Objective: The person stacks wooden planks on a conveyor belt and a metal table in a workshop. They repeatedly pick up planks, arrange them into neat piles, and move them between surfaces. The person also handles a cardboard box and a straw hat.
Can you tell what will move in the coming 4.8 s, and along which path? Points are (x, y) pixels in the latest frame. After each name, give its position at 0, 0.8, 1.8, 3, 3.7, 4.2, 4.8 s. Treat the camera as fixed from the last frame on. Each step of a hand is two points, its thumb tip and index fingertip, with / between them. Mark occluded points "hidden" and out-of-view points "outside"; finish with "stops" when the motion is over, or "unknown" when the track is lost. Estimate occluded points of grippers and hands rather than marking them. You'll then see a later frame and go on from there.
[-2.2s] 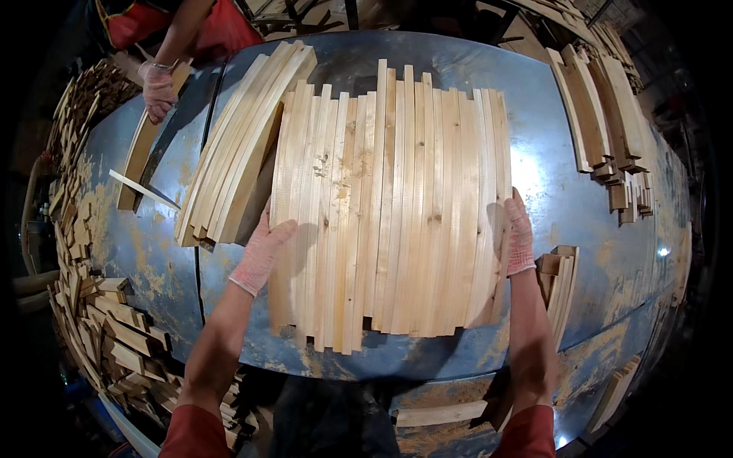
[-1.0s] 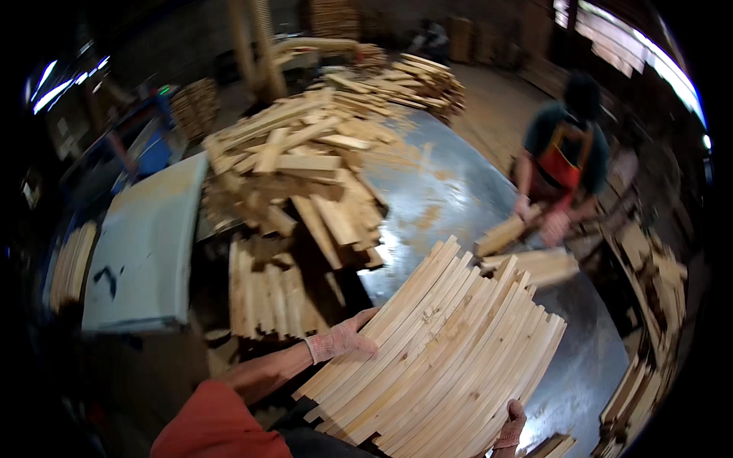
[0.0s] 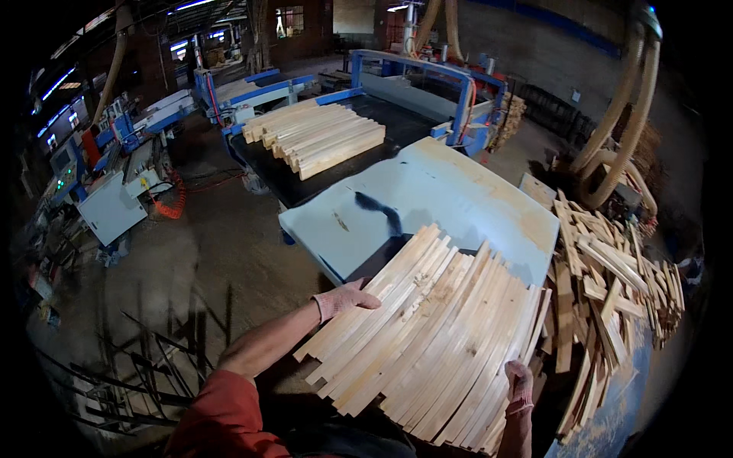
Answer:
wide bundle of pale wooden slats: (433, 338) (421, 241) (419, 245) (442, 236) (434, 248) stops
left hand: (379, 301)/(375, 283) (376, 187)/(366, 175) (362, 188)/(370, 165) (269, 123)/(266, 108) (241, 118)/(236, 106) (258, 133)/(273, 140) (251, 242)/(260, 258)
right hand: (516, 364)/(513, 362) (473, 239)/(472, 255) (471, 239)/(481, 258) (363, 194)/(375, 179) (352, 164)/(359, 173) (305, 171)/(320, 178) (254, 313)/(261, 317)

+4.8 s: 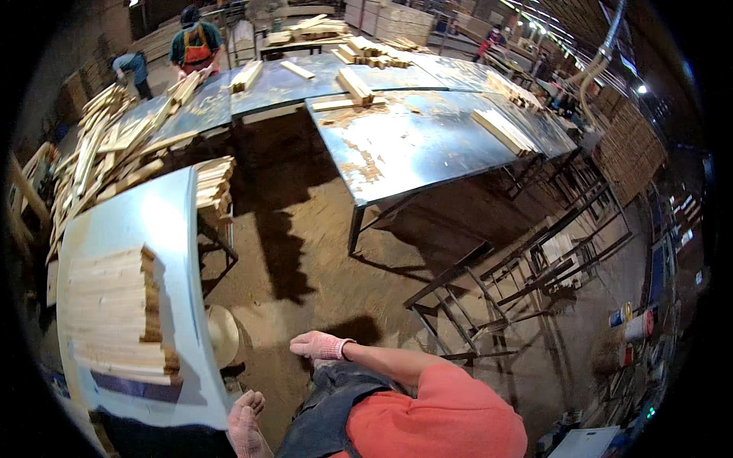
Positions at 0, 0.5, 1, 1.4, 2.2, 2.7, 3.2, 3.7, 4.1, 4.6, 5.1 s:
bundle of knotty wooden slats: (504, 132) (504, 132) (504, 132) (504, 132) (507, 128) (501, 136) (498, 137) (478, 139) (480, 131) (453, 94) (401, 113)
left hand: (243, 407)/(249, 394) (313, 292)/(310, 288) (356, 220)/(351, 223) (399, 169)/(394, 172) (478, 151)/(467, 148) (488, 153)/(477, 145) (495, 145)/(485, 142) (470, 142)/(460, 138) (481, 131)/(467, 133) (475, 105)/(452, 103) (465, 129)/(440, 133)
right hand: (292, 350)/(291, 350) (371, 267)/(368, 270) (414, 225)/(413, 229) (456, 196)/(459, 198) (518, 136)/(524, 136) (519, 135)/(524, 138) (516, 138)/(517, 142) (493, 140)/(494, 147) (493, 137)/(494, 145) (471, 96)/(474, 105) (412, 90)/(415, 101)

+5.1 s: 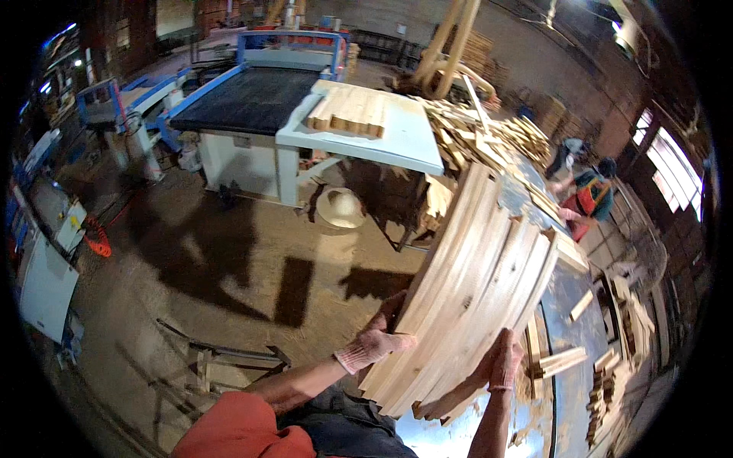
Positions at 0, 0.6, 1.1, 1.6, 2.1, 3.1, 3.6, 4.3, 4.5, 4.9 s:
wide bundle of pale wooden slats: (349, 110) (349, 110) (349, 110) (349, 110) (349, 110) (355, 124) (343, 118) (259, 104) (266, 102) (304, 95)
bundle of knotty wooden slats: (464, 298) (339, 179) (275, 149) (252, 122) (224, 105) (222, 98) stops
left hand: (414, 342)/(410, 294) (308, 211)/(302, 194) (244, 167)/(245, 166) (233, 111)/(232, 116) (203, 99)/(197, 95) (292, 115)/(294, 111) (310, 124)/(307, 114) (229, 118)/(223, 109) (228, 115)/(225, 105) (290, 125)/(297, 129)
right hand: (507, 331)/(497, 346) (376, 181)/(380, 194) (298, 137)/(307, 146) (268, 117)/(280, 119) (230, 104)/(240, 103) (380, 103)/(396, 102) (375, 118)/(379, 131) (278, 101)/(286, 109) (280, 105)/(285, 110) (302, 139)/(300, 145)

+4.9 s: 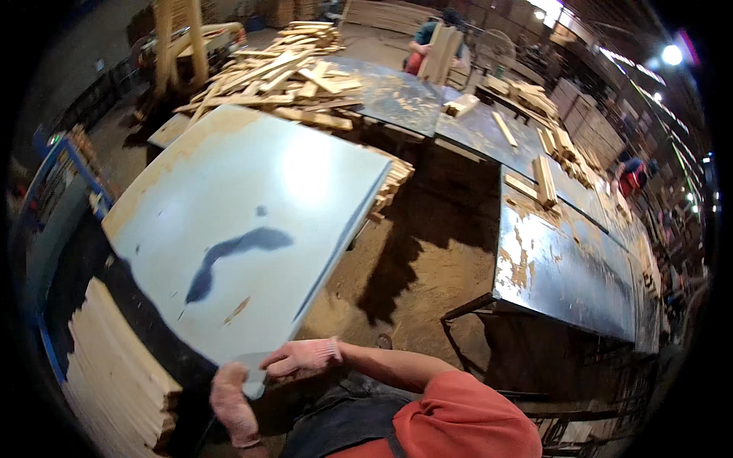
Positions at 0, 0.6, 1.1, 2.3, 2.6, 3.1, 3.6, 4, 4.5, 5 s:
narrow bundle of pale wooden slats: (439, 54) (439, 54) (439, 54) (439, 54) (439, 54) (440, 90) (446, 115) (449, 119) (428, 107) (386, 143)
single broad yellowish plank: hidden hidden hidden hidden (442, 92) (443, 93) (453, 117) (459, 119) (431, 98) (383, 126)
left hand: (229, 383)/(233, 366) (438, 256)/(434, 252) (456, 189)/(450, 192) (418, 97)/(408, 98) (419, 89)/(409, 91) (431, 89)/(425, 90) (441, 117)/(430, 114) (449, 113)/(434, 117) (438, 111)/(416, 112) (413, 149)/(386, 182)
right hand: (273, 369)/(266, 368) (466, 276)/(458, 280) (479, 221)/(473, 227) (474, 126)/(474, 125) (465, 109)/(466, 112) (451, 94)/(455, 98) (467, 121)/(466, 125) (466, 124)/(466, 130) (442, 100)/(441, 108) (385, 119)/(381, 125)

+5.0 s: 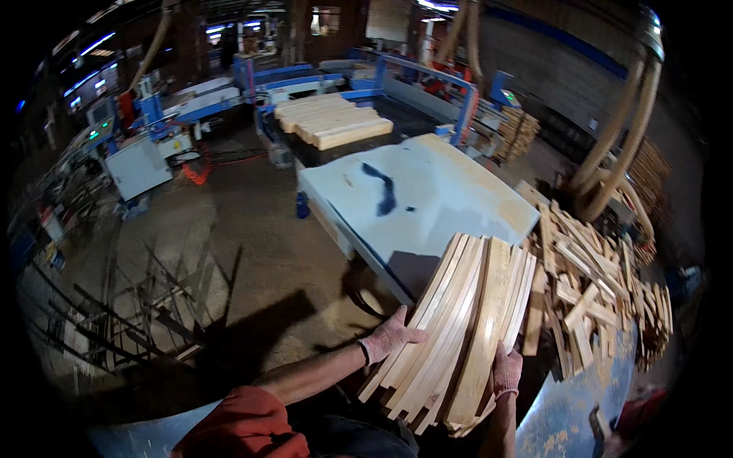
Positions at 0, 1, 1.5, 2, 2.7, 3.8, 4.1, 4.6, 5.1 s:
narrow bundle of pale wooden slats: (456, 330) (384, 176) (370, 157) (370, 155) (382, 169) stops
single broad yellowish plank: (483, 332) (392, 180) (380, 160) (378, 157) (386, 176) (397, 197) stops
left hand: (426, 333)/(402, 309) (367, 164)/(365, 155) (357, 148)/(355, 147) (358, 147)/(355, 147) (356, 167)/(362, 162) (353, 153)/(362, 149) (346, 150)/(352, 149) (281, 106)/(276, 94) (276, 98)/(271, 90)
right hand: (497, 342)/(494, 345) (399, 182)/(407, 198) (384, 159)/(391, 170) (383, 157)/(390, 167) (380, 177)/(396, 183) (389, 177)/(409, 179) (360, 139)/(371, 147) (366, 148)/(369, 150) (373, 151)/(385, 160)

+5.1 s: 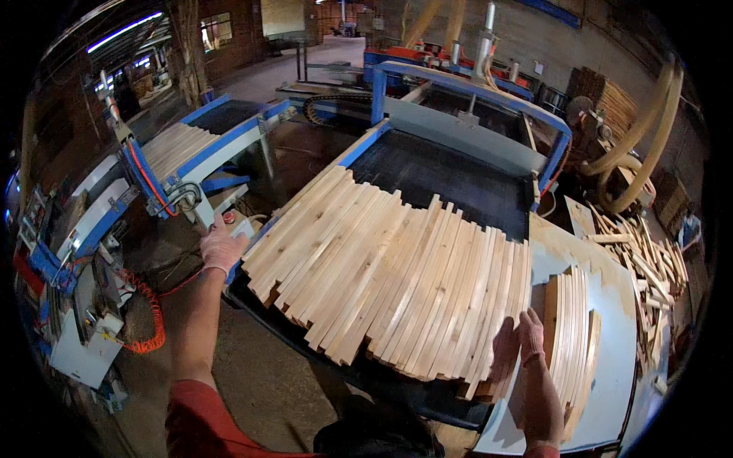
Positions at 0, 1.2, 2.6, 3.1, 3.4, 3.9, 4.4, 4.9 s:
single broad yellowish plank: (586, 372) (590, 394) (593, 431) (594, 433) (615, 446) hidden hidden outside
left hand: (245, 235)/(219, 213) outside/(530, 457) outside outside outside outside outside outside
right hand: (527, 313)/(531, 308) (558, 445)/(585, 435) outside outside outside unknown

